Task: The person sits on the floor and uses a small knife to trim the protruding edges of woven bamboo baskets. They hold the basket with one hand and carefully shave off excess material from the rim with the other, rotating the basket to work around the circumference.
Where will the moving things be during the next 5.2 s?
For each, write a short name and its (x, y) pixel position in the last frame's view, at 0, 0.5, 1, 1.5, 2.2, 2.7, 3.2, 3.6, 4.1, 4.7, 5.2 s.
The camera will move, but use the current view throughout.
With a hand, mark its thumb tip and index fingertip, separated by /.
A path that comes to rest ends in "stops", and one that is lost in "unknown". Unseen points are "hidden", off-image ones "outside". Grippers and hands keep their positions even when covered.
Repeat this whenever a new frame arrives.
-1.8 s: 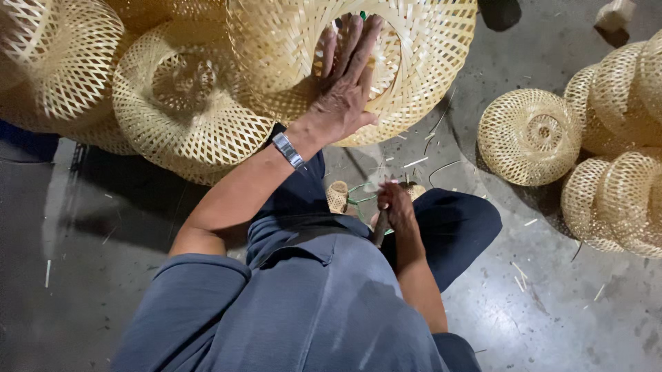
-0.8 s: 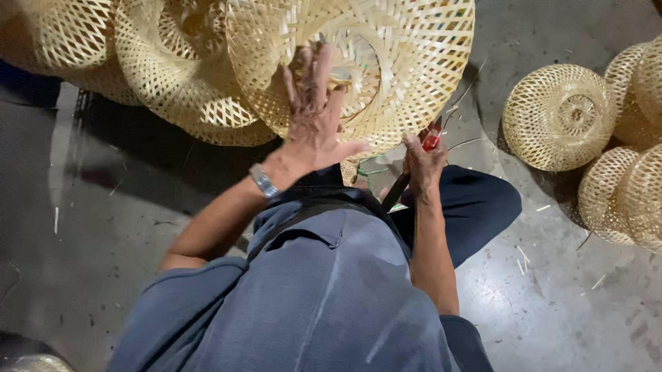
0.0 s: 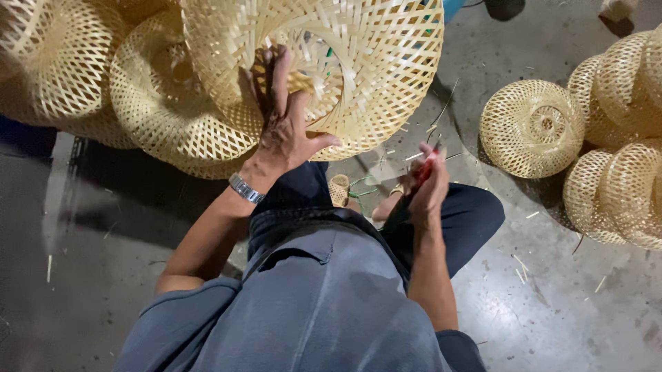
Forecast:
round woven bamboo basket: (313, 60) (299, 45) (295, 42) (291, 44) (317, 55) (311, 47) (311, 47) (304, 44) (333, 47) (336, 56) (347, 66)
small knife with red handle: (425, 168) (436, 107) (439, 98) (430, 86) hidden hidden (403, 135) (409, 116) (477, 116) (463, 139) (454, 118)
left hand: (335, 143)/(307, 99) (340, 149)/(317, 106) (341, 147)/(320, 109) (339, 145)/(318, 113) (348, 151)/(319, 112) (342, 131)/(309, 100) (342, 130)/(306, 96) (311, 115)/(309, 101) (338, 148)/(301, 94) (338, 91)/(300, 70) (336, 90)/(304, 59)
right hand: (440, 154)/(420, 145) (420, 103)/(465, 59) (426, 92)/(476, 52) (427, 93)/(449, 49) (421, 92)/(425, 62) (384, 169)/(379, 136) (393, 139)/(426, 92) (389, 116)/(438, 63) (447, 110)/(475, 74) (423, 124)/(451, 89) (412, 125)/(432, 89)

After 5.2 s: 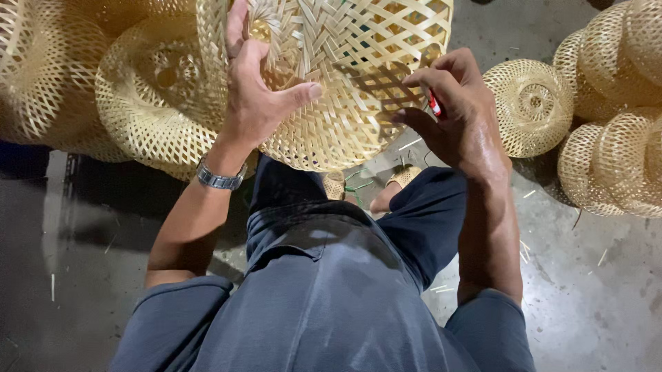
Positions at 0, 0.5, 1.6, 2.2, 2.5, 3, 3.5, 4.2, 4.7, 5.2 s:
round woven bamboo basket: (323, 64) (324, 45) (319, 58) (327, 63) (321, 45) (266, 27) outside (173, 54) (156, 94) (141, 100)
small knife with red handle: (434, 105) (457, 136) (430, 109) (429, 114) (461, 127) (391, 197) (389, 195) (396, 190) (394, 195) (396, 198)
left hand: (315, 90)/(280, 62) (301, 75)/(261, 33) (315, 37)/(280, 34) (305, 41)/(289, 42) (273, 29)/outside (303, 41)/(254, 24) (315, 50)/(248, 10) (217, 28)/(155, 13) (191, 52)/(146, 45) (189, 48)/(158, 47)
right hand: (393, 117)/(409, 78) (407, 123)/(432, 92) (394, 106)/(409, 71) (397, 105)/(412, 79) (429, 108)/(442, 84) (388, 161)/(382, 163) (382, 172)/(379, 175) (385, 168)/(387, 172) (385, 170)/(385, 175) (384, 176)/(386, 180)

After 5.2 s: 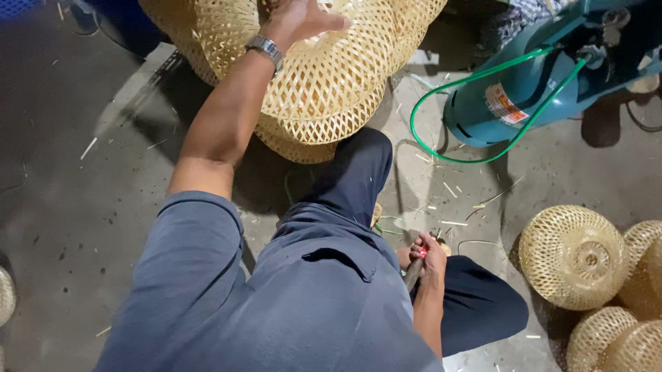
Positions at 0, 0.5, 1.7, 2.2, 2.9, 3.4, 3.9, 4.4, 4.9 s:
round woven bamboo basket: (298, 46) (400, 70) stops
round woven bamboo basket: (573, 257) (573, 257) (573, 257) (487, 114) (460, 172) (477, 182) (531, 336) (543, 252) (516, 192)
small knife with red handle: (421, 254) (415, 253) (440, 153) (466, 134) (454, 174) hidden hidden hidden (568, 295)
left hand: (346, 26)/(320, 9) (354, 66)/(323, 10) (256, 211)/(238, 190) (229, 267)/(211, 244) (228, 268)/(213, 243) (304, 218)/(302, 199) (450, 261)/(466, 222) (496, 225)/(509, 163) (479, 155)/(475, 105)
right hand: (423, 229)/(423, 234) (422, 233)/(417, 234) (429, 163)/(440, 162) (458, 140)/(484, 116) (434, 177)/(463, 164) (508, 236)/(482, 225) outside (542, 361)/(539, 340) (556, 281)/(547, 280)

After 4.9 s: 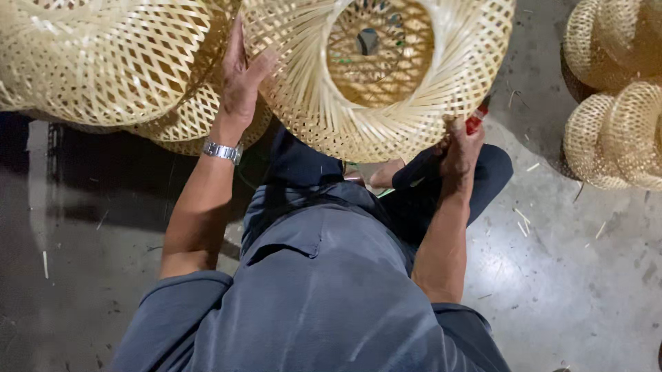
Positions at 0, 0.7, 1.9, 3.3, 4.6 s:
round woven bamboo basket: (374, 60) (357, 57) (349, 49) (349, 22) (303, 18)
small knife with red handle: (475, 121) (456, 118) (477, 131) hidden hidden
left hand: (273, 60)/(245, 11) (366, 24)/(388, 32) outside (403, 10)/(378, 38) (429, 47)/(425, 47)
right hand: (455, 117)/(453, 120) (430, 116)/(434, 101) (440, 113)/(464, 94) (505, 119)/(492, 97) (446, 102)/(477, 70)

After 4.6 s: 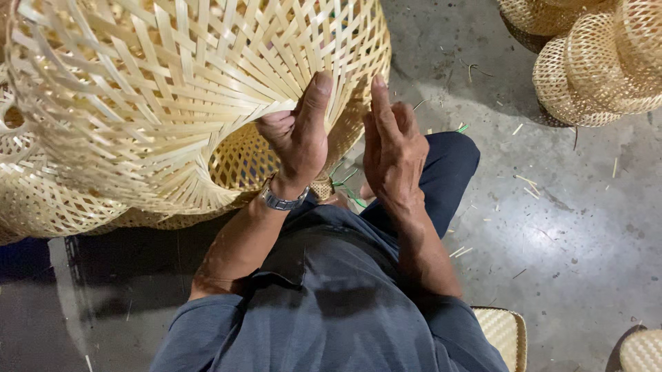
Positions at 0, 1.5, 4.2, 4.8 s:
round woven bamboo basket: (202, 88) (216, 81) (285, 70) (304, 66)
small knife with red handle: hidden (385, 111) (411, 111) (412, 106)
left hand: (322, 78)/(324, 77) (313, 85)/(318, 83) (301, 15)/(302, 15) (307, 23)/(311, 13)
right hand: (370, 114)/(381, 82) (368, 113)/(404, 62) (383, 97)/(399, 75) (376, 98)/(398, 80)

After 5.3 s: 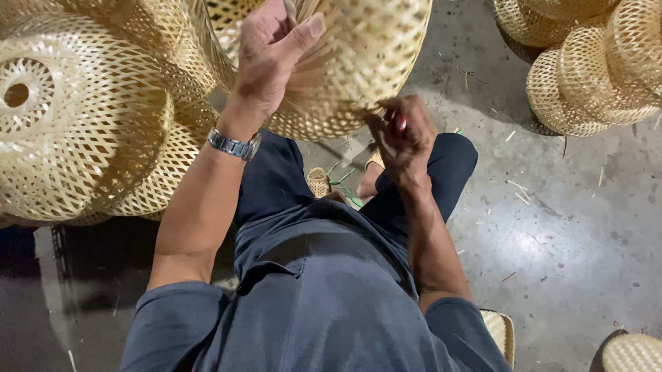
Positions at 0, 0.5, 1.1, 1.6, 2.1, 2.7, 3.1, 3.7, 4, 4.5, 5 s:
round woven bamboo basket: (308, 46) (319, 46) (312, 50) (318, 49) (323, 49) (319, 40) (330, 38) (332, 52) (333, 53) (329, 52) (334, 71)
small knife with red handle: (400, 123) (418, 114) (410, 118) (401, 133) (410, 176) (429, 97) (400, 110) (416, 162) (419, 168) (418, 157) (397, 104)
left hand: (319, 27)/(305, 38) (315, 6)/(310, 19) outside/(308, 4) unknown
right hand: (368, 115)/(383, 106) (395, 105)/(406, 83) (384, 110)/(401, 83) (406, 110)/(397, 90) (409, 108)/(409, 83) (404, 83)/(421, 58) (385, 103)/(404, 67) (403, 90)/(424, 40) (405, 88)/(421, 43) (449, 76)/(442, 46) (394, 114)/(417, 52)

